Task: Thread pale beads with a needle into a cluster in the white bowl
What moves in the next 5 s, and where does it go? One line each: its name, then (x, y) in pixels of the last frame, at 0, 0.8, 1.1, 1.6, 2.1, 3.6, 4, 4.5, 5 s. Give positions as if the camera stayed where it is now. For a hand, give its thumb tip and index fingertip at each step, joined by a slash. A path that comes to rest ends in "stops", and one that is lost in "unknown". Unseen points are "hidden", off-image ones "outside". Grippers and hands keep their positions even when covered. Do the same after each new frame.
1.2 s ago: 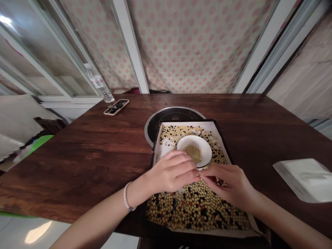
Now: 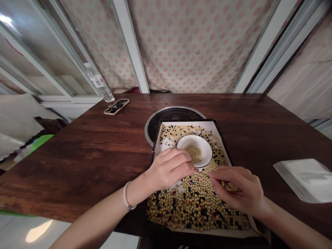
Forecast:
thin needle: (203, 173) (205, 173) (203, 172) (203, 173) hidden (202, 160) (206, 153) (206, 151) (203, 150)
left hand: (196, 173)/(193, 168) (197, 175)/(192, 169) (197, 177)/(192, 171) (197, 179)/(194, 172) (197, 174)/(193, 169) (183, 147)/(183, 152) stops
right hand: (214, 180)/(211, 180) (215, 180)/(212, 177) (213, 180)/(208, 178) (210, 178)/(210, 183) (215, 172)/(220, 183) (210, 162)/(214, 168) (213, 154)/(217, 161) stops

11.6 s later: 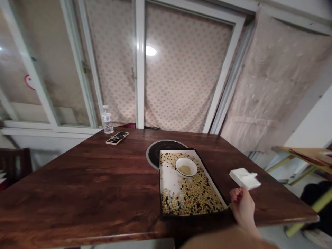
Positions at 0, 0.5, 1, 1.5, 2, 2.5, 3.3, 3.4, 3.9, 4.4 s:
thin needle: hidden hidden hidden (196, 160) (197, 162) (199, 164) (194, 170) (194, 170) (193, 170) hidden

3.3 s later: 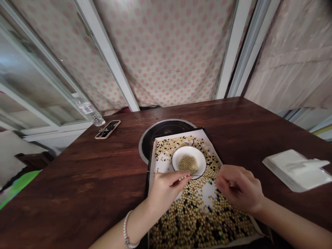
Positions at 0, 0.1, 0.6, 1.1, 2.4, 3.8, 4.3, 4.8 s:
thin needle: (195, 176) (194, 176) (194, 175) hidden (194, 181) (194, 181) (196, 183) (194, 179)
right hand: (216, 176)/(221, 187) (214, 179)/(219, 189) (211, 182)/(216, 191) (201, 188)/(204, 192) (200, 188)/(206, 195) (201, 189)/(205, 196) (201, 189)/(206, 196) (199, 181)/(202, 187)

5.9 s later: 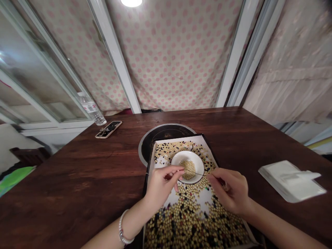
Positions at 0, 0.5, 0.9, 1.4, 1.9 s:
thin needle: (197, 174) (195, 180) (194, 180) (192, 185) (191, 187)
left hand: (183, 173)/(185, 172) (183, 176)/(188, 175) (182, 177)/(187, 175) (182, 181)/(189, 175) (183, 182)/(190, 175)
right hand: (209, 178)/(214, 188) (207, 187)/(212, 198) (206, 187)/(211, 198) (202, 192)/(210, 204) (198, 196)/(206, 206)

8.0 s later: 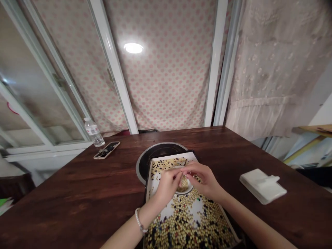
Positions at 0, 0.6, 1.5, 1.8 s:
left hand: (183, 170)/(188, 178) (184, 176)/(190, 178) (184, 178)/(190, 175) (181, 174)/(187, 170)
right hand: (190, 175)/(182, 172) (191, 180)/(183, 177) (191, 187)/(183, 184) (191, 184)/(184, 179)

